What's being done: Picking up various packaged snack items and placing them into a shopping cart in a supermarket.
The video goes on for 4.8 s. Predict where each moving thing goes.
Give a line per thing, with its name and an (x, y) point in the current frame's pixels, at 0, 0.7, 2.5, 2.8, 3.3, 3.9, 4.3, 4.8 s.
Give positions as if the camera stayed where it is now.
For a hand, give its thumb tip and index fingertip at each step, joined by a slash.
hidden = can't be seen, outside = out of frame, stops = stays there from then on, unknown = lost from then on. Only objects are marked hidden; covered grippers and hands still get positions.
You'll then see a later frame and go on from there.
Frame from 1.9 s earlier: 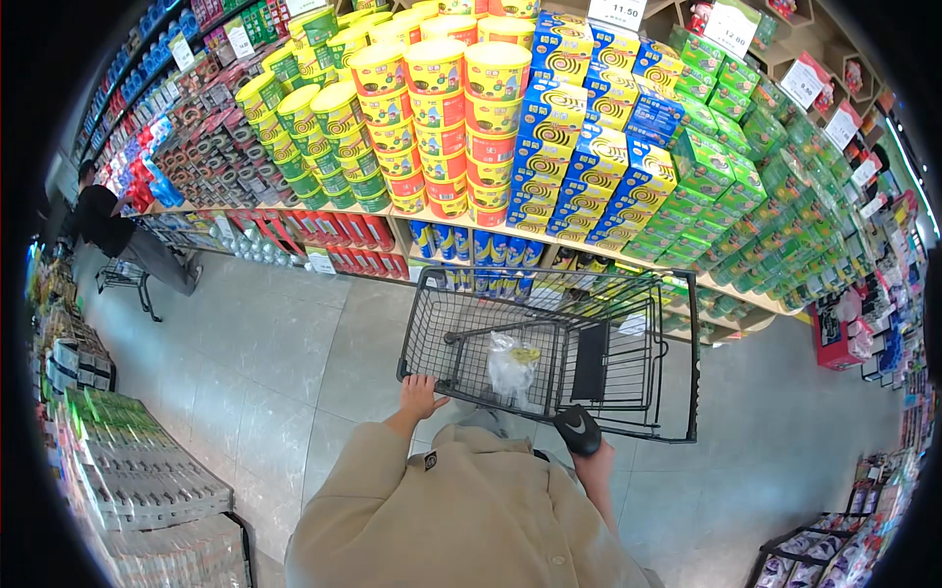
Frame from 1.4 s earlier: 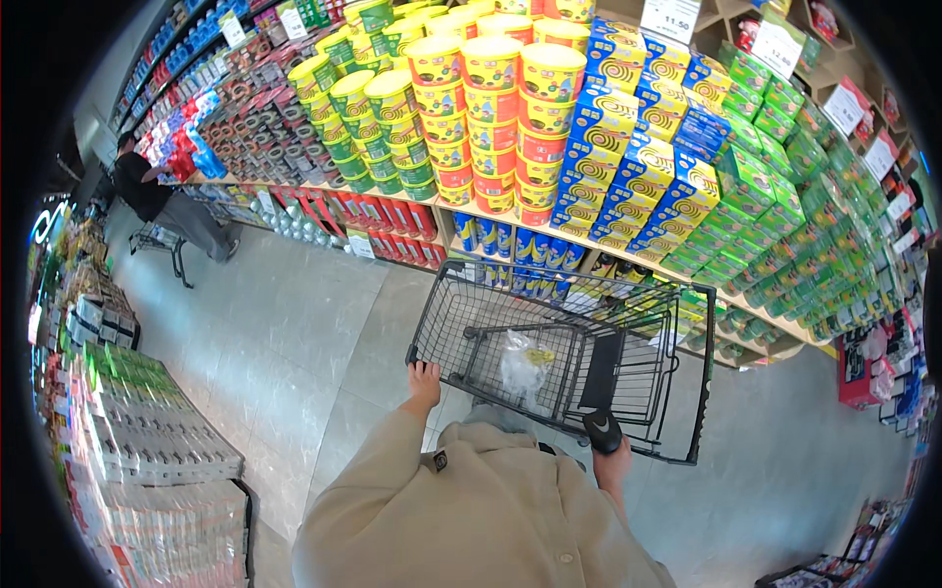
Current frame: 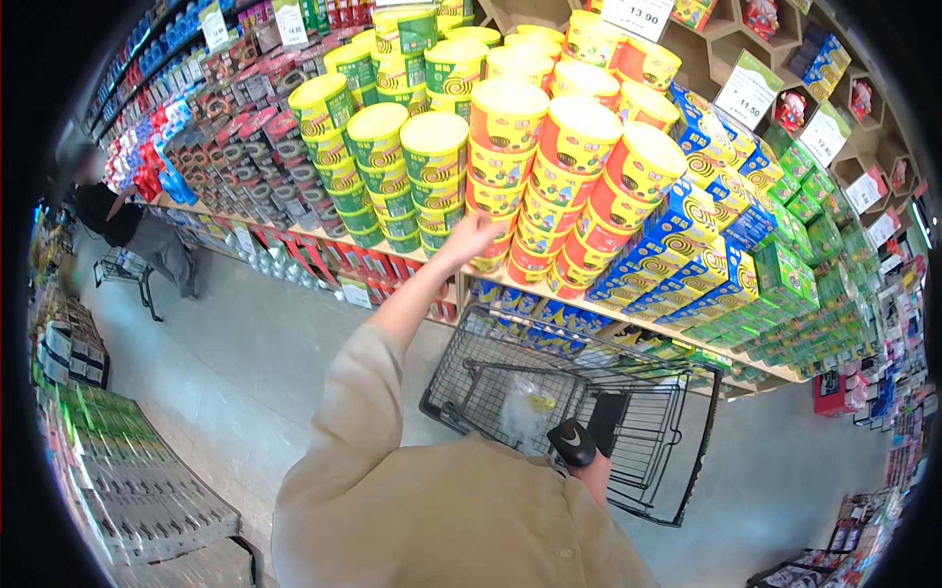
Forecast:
black handheld barcode scanner: (573, 442) (559, 433) (594, 428) (593, 422) (570, 425) (581, 439) (586, 435) (580, 444)
orange and yellow tub with yellow lid: (506, 115) (509, 114) (503, 118) (492, 135) (488, 362) (514, 393) (515, 407) (516, 409)
left hand: (505, 221)/(490, 222) (484, 95)/(484, 108) (488, 104)/(489, 122) (463, 128)/(470, 138) (457, 368)/(465, 362) (476, 397)/(491, 392) stops
right hand: (567, 455)/(579, 444) (552, 451)/(565, 435) (586, 445)/(599, 429) (585, 438)/(597, 421) (566, 444)/(576, 430) (573, 456)/(582, 441) (578, 449)/(586, 436) (574, 457)/(580, 443)

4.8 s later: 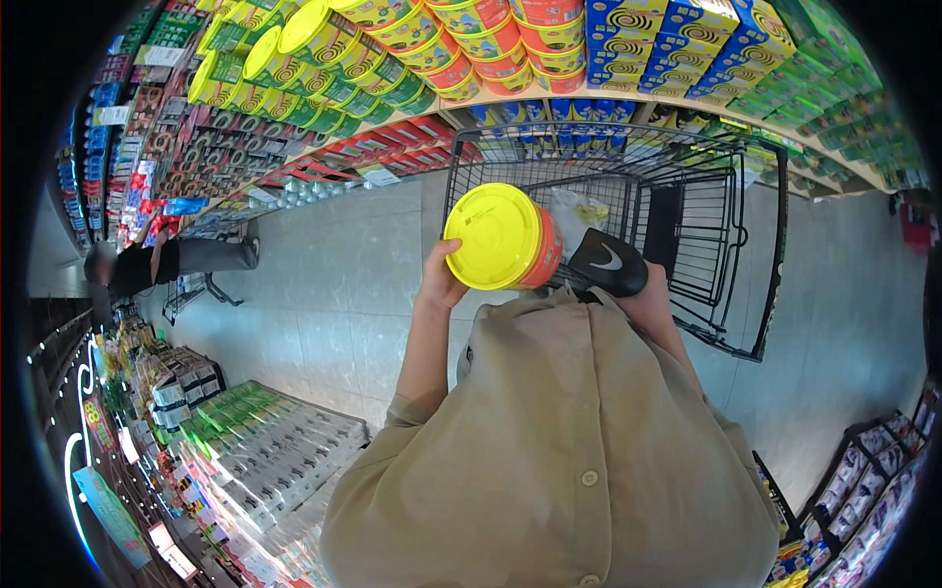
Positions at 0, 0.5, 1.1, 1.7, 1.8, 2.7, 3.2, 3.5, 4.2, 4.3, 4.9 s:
black handheld barcode scanner: (608, 263) (611, 275) (622, 301) (644, 346) (643, 359) (660, 382) (658, 372) (659, 344) (659, 302) (659, 298) (661, 289)
orange and yellow tub with yellow lid: (500, 238) (522, 236) (578, 235) (597, 257) (601, 255) (606, 270) (606, 269) (599, 249) stops
black wire shopping cart: (618, 223) (618, 223) (618, 223) (618, 223) (618, 223) (618, 223) (618, 223) (618, 223) (618, 223) (618, 223) (609, 206)
left hand: (456, 240)/(483, 222) (497, 247)/(509, 240) (566, 238)/(563, 249) (591, 259)/(576, 270) (595, 260)/(581, 268) (594, 279)/(589, 268) (589, 279)/(590, 275) (571, 273)/(567, 264) (510, 268)/(499, 266) stops
right hand: (603, 282)/(609, 262) (609, 295)/(616, 276) (621, 319)/(631, 296) (645, 356)/(651, 345) (646, 368)/(651, 359) (658, 387)/(661, 385) (657, 379)/(661, 373) (650, 357)/(661, 347) (655, 317)/(664, 312) (656, 312)/(665, 308) (657, 305)/(668, 301)

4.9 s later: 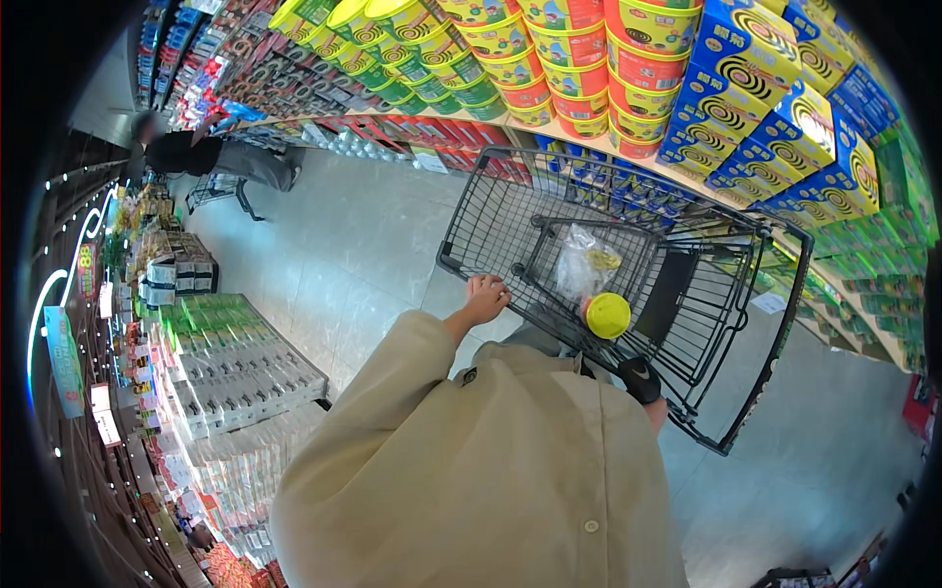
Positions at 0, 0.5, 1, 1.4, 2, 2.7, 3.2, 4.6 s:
black handheld barcode scanner: (639, 379) (643, 379) (596, 334) (563, 289) (582, 284) (606, 307) (601, 316) (592, 332)
black wire shopping cart: (623, 282) (616, 269) (614, 263) (621, 265) stops
left hand: (508, 296)/(506, 293) (524, 297)/(516, 289) (517, 303)/(521, 293) (526, 294)/(528, 283) (539, 124)/(544, 133) outside outside outside
right hand: (627, 393)/(641, 393) (630, 389)/(642, 395) (582, 348)/(603, 348) (556, 303)/(573, 297) (560, 298)/(589, 287) (584, 318)/(610, 308) (582, 328)/(606, 316) (574, 346)/(596, 341)

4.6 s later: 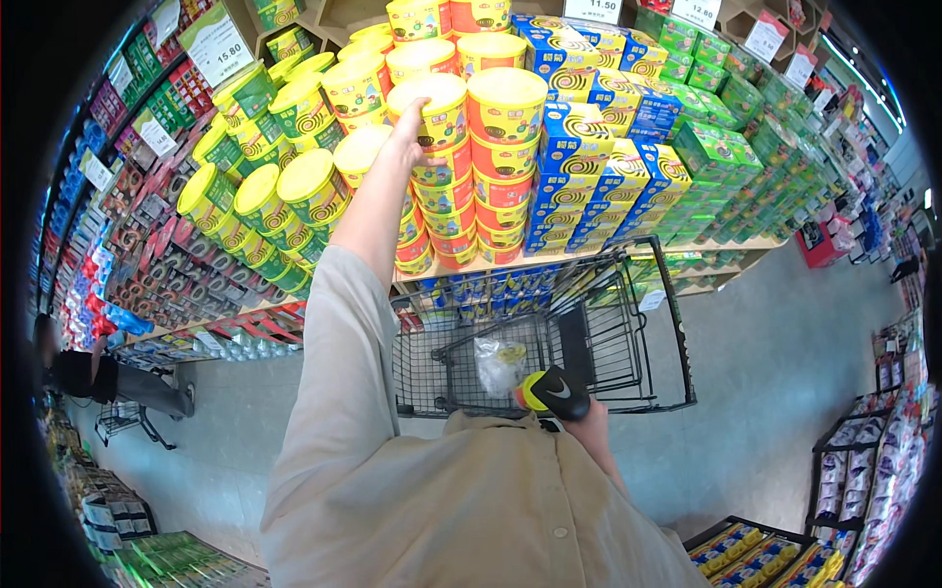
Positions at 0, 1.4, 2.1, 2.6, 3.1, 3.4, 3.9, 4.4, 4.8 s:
black handheld barcode scanner: (561, 392) (551, 388) (526, 388) (523, 394) (530, 413) (539, 406) (550, 403) (563, 394) (588, 388)
orange and yellow tub with yellow lid: (430, 110) (426, 113) (405, 214) (420, 360) (443, 389) (470, 386) (486, 398) (494, 412) (512, 393)
left hand: (429, 93)/(428, 115) (424, 104)/(427, 120) (366, 222)/(395, 221) (384, 360)/(413, 349) (415, 391)/(437, 384) (442, 389)/(456, 384) (467, 404)/(469, 405) (480, 419)/(474, 420) (497, 399)/(500, 406)
right hand: (555, 410)/(567, 397) (539, 405)/(555, 390) (522, 406)/(528, 383) (519, 411)/(526, 393) (526, 427)/(536, 412) (538, 421)/(546, 406) (550, 417)/(559, 402) (569, 406)/(573, 392) (590, 402)/(594, 389)

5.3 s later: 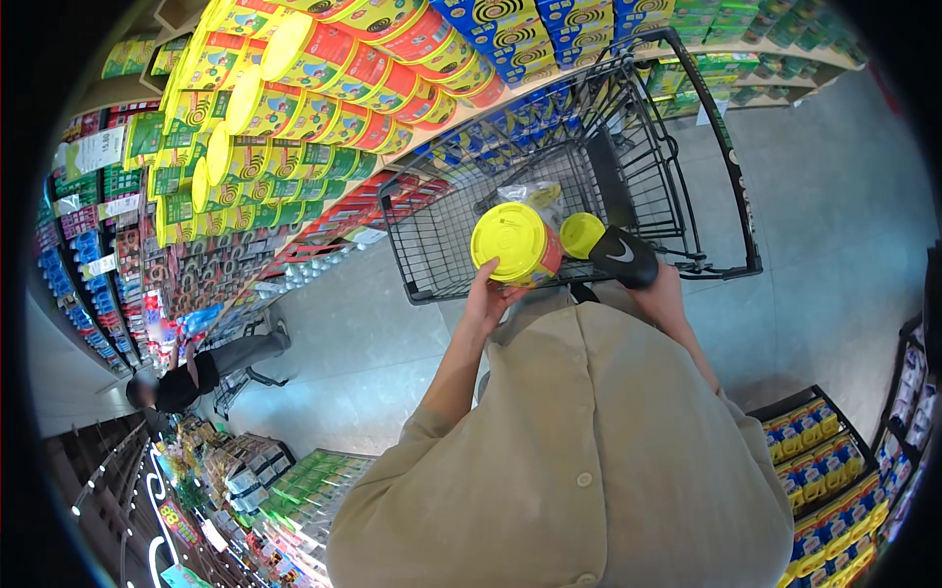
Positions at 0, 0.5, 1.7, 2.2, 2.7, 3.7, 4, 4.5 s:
black handheld barcode scanner: (624, 256) (625, 266) (626, 324) (635, 342) (644, 357) (631, 317) (601, 300) (542, 244)
orange and yellow tub with yellow lid: (517, 245) (498, 248) (544, 205) (546, 183) (553, 169) (554, 180) stops
left hand: (494, 259)/(510, 260) (478, 259)/(497, 262) (540, 206)/(539, 219) (543, 184)/(541, 196) (553, 176)/(554, 179) (559, 199)/(559, 203) (553, 220)/(552, 223) (515, 255)/(511, 259)
right hand: (621, 280)/(633, 262) (624, 287)/(634, 271) (614, 334)/(631, 318) (632, 336)/(641, 330) (637, 352)/(648, 343) (622, 332)/(636, 307) (613, 316)/(611, 291) (558, 258)/(561, 243)

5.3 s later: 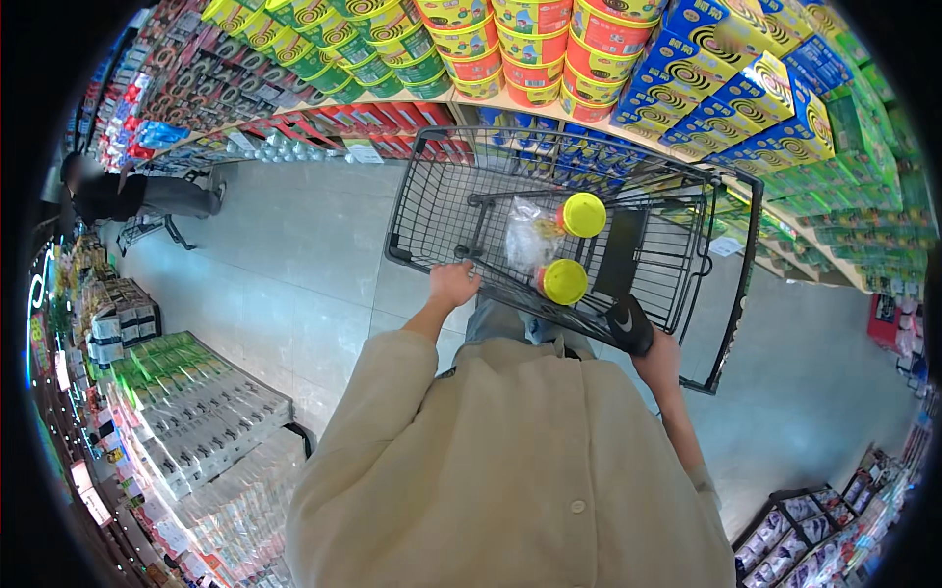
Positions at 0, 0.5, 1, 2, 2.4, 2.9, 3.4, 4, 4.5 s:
black handheld barcode scanner: (629, 325) (617, 344) (619, 330) (591, 332) (576, 325) (565, 324) (533, 285) (473, 268) (468, 271)
black wire shopping cart: (574, 244) (563, 244) (562, 237) (552, 231) (538, 224) (520, 225) (484, 206) stops
left hand: (477, 276)/(468, 270) (472, 280)/(462, 274) (474, 288)/(469, 280) (452, 294)/(447, 289) (432, 288)/(428, 283) (425, 292)/(423, 285) (432, 193)/(424, 191) outside outside
right hand: (634, 342)/(638, 329) (618, 364)/(627, 353) (608, 347)/(625, 344) (582, 347)/(601, 347) (576, 339)/(588, 337) (561, 338)/(574, 337) (521, 304)/(544, 305) (467, 288)/(484, 280) (463, 292)/(478, 286)

